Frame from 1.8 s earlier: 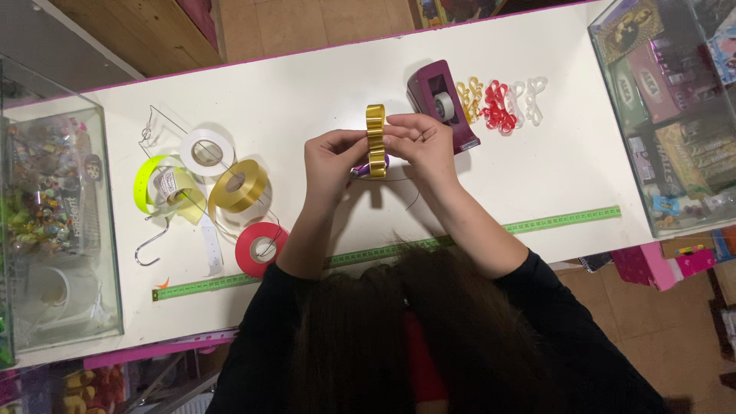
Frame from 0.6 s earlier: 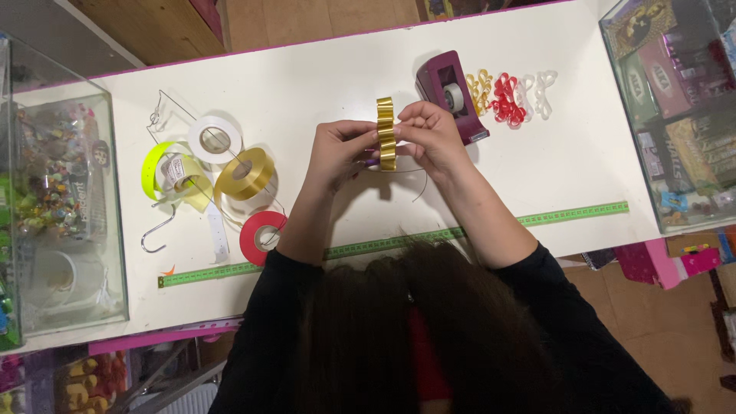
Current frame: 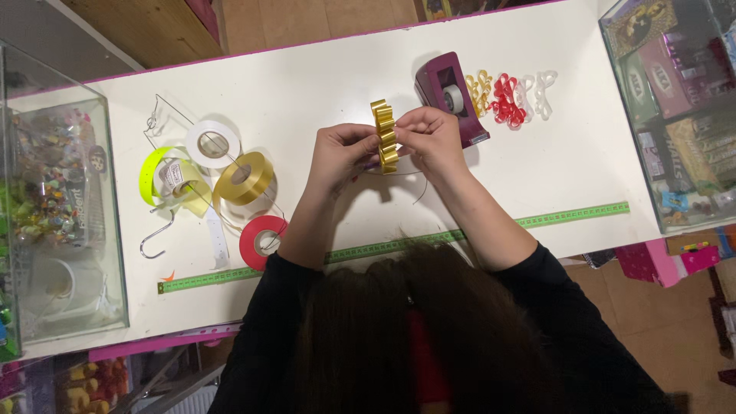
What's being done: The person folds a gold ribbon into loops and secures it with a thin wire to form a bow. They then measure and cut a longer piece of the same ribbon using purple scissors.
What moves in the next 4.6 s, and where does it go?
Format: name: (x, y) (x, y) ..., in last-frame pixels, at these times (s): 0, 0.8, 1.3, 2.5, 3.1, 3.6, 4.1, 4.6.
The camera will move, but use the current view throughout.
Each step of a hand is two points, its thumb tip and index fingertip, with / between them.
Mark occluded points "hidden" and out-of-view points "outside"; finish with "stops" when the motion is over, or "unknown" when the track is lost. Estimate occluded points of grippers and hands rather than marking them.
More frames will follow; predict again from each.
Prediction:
left hand: (381, 138)/(380, 133) (383, 135)/(381, 128) (379, 129)/(377, 112) (380, 130)/(376, 107) (379, 132)/(376, 109) (377, 131)/(368, 110) (387, 136)/(382, 127) (389, 142)/(385, 134)
right hand: (389, 131)/(397, 122) (391, 127)/(401, 116) (396, 126)/(400, 106) (395, 126)/(399, 107) (396, 127)/(396, 110) (394, 126)/(407, 106) (391, 129)/(403, 114) (389, 137)/(399, 117)

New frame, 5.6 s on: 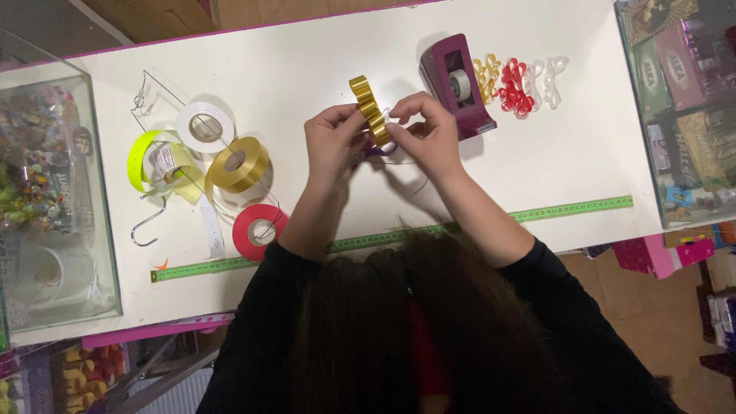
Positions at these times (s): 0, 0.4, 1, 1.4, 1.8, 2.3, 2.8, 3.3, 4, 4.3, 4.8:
gold ribbon bow: (370, 112) (375, 113) (374, 111) (375, 112) (373, 111) (366, 108) (370, 112) (367, 113) (385, 118) (389, 123) (393, 124)
left hand: (378, 111)/(372, 110) (378, 112)/(373, 110) (376, 111)/(372, 110) (377, 112)/(372, 108) (374, 113)/(370, 108) (364, 112)/(360, 108) (367, 117)/(363, 112) (362, 120)/(358, 114) (388, 120)/(381, 114) (391, 124)/(386, 118) (390, 124)/(387, 118)
right hand: (384, 124)/(395, 115) (382, 128)/(391, 119) (382, 131)/(390, 118) (384, 124)/(387, 119) (394, 114)/(391, 108) (367, 137)/(378, 115) (369, 133)/(383, 124) (367, 135)/(385, 128) (394, 117)/(392, 110) (394, 126)/(394, 117) (396, 124)/(395, 118)

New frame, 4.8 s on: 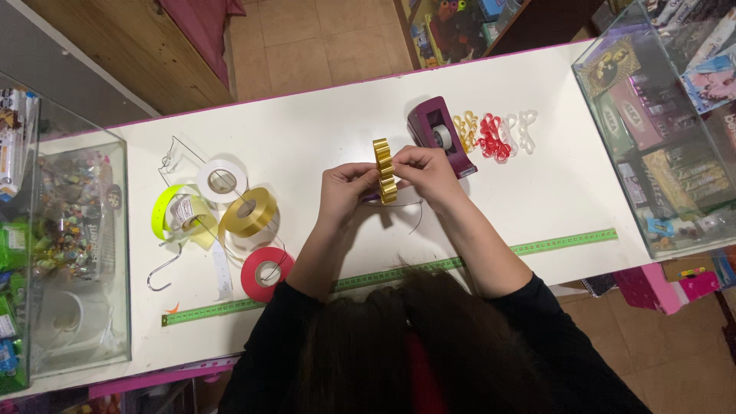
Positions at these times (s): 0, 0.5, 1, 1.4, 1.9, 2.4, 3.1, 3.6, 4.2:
gold ribbon bow: (385, 170) (385, 171) (383, 174) (378, 171) (432, 192) (446, 167) (442, 164) (441, 166) (438, 171)
left hand: (383, 170)/(380, 165) (385, 169)/(382, 166) (385, 176)/(381, 169) (379, 175)/(376, 168) (434, 197)/(432, 187) (442, 168)/(438, 166) (439, 165)/(437, 161) (438, 168)/(437, 163) (433, 175)/(432, 165)
right hand: (387, 169)/(386, 165) (385, 169)/(386, 166) (385, 172)/(384, 170) (398, 160)/(395, 161) (472, 165)/(469, 171) (475, 167)/(473, 171) (471, 177)/(475, 189) (469, 190)/(470, 199) (458, 186)/(459, 195)

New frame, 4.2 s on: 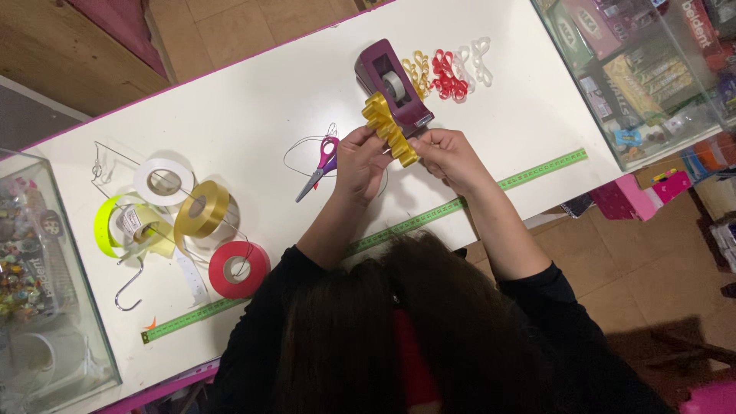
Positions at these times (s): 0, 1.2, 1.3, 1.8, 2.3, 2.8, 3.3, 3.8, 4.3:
gold ribbon bow: (390, 130) (345, 131) (347, 133) (352, 138) (359, 144) (357, 143) (343, 146) (339, 144) (345, 148)
left hand: (385, 135)/(382, 124) (344, 140)/(340, 128) (347, 138)/(342, 126) (349, 143)/(345, 133) (357, 150)/(353, 139) (355, 150)/(351, 140) (342, 150)/(342, 140) (339, 148)/(338, 138) (343, 153)/(342, 144)
right hand: (412, 142)/(415, 151) (394, 143)/(393, 141) (395, 139)/(396, 140) (388, 141)/(399, 136) (373, 148)/(379, 139) (375, 147)/(381, 130) (373, 151)/(386, 130) (376, 150)/(396, 131) (374, 151)/(392, 133)

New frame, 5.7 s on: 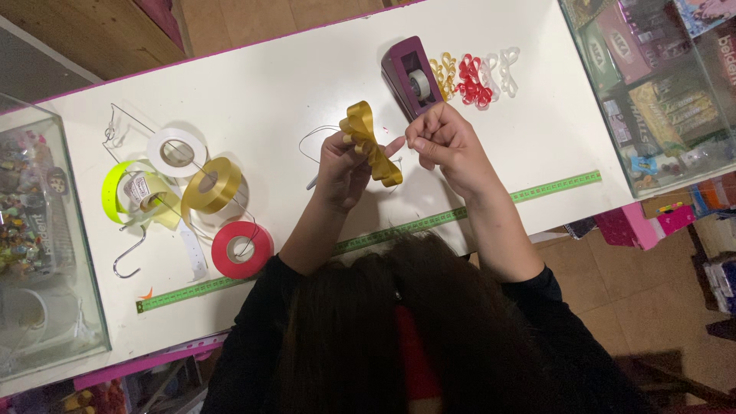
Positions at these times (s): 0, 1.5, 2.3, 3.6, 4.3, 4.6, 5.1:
gold ribbon bow: (370, 143) (383, 152) (382, 143) (427, 177) (425, 176) (419, 177) (418, 178)
left hand: (371, 149)/(366, 142) (383, 160)/(375, 155) (376, 144)/(376, 135) (390, 154)/(390, 147) (376, 143)/(378, 141) (377, 144)/(373, 141) (375, 149)/(372, 145)
right hand: (407, 144)/(426, 128) (412, 143)/(441, 147) (422, 134)/(448, 129) (434, 173)/(404, 113) (431, 167)/(392, 121) (427, 170)/(389, 125) (425, 170)/(385, 132)

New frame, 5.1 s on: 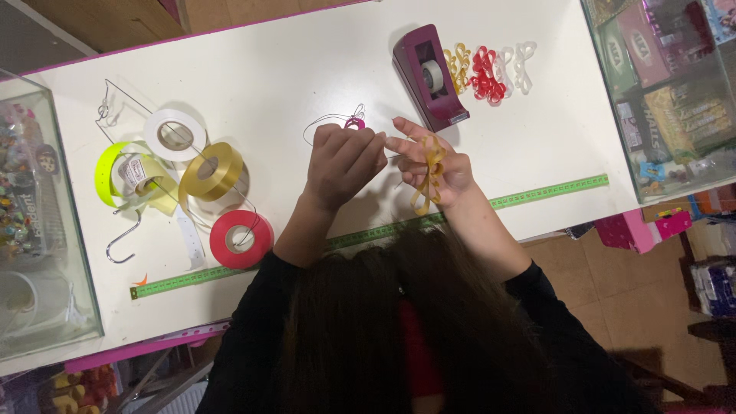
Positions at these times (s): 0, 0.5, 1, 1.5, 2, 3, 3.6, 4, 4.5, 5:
gold ribbon bow: (430, 174) (437, 172) (415, 148) (407, 144) (403, 143) (372, 132) (377, 135) (378, 135) (381, 136) (386, 137)
left hand: (388, 142)/(385, 138) (367, 127)/(366, 121) (396, 150)/(397, 146) (399, 156)/(400, 145) (394, 153)/(397, 144) (371, 136)/(368, 127) (377, 140)/(372, 131) (377, 140)/(373, 131) (384, 142)/(379, 134) (384, 148)/(383, 138)
right hand: (438, 166)/(397, 123) (442, 166)/(401, 122) (424, 152)/(441, 103) (410, 149)/(446, 105) (406, 149)/(447, 107) (404, 132)/(419, 98) (397, 133)/(412, 98) (392, 137)/(410, 100) (388, 141)/(411, 98) (400, 139)/(418, 96)

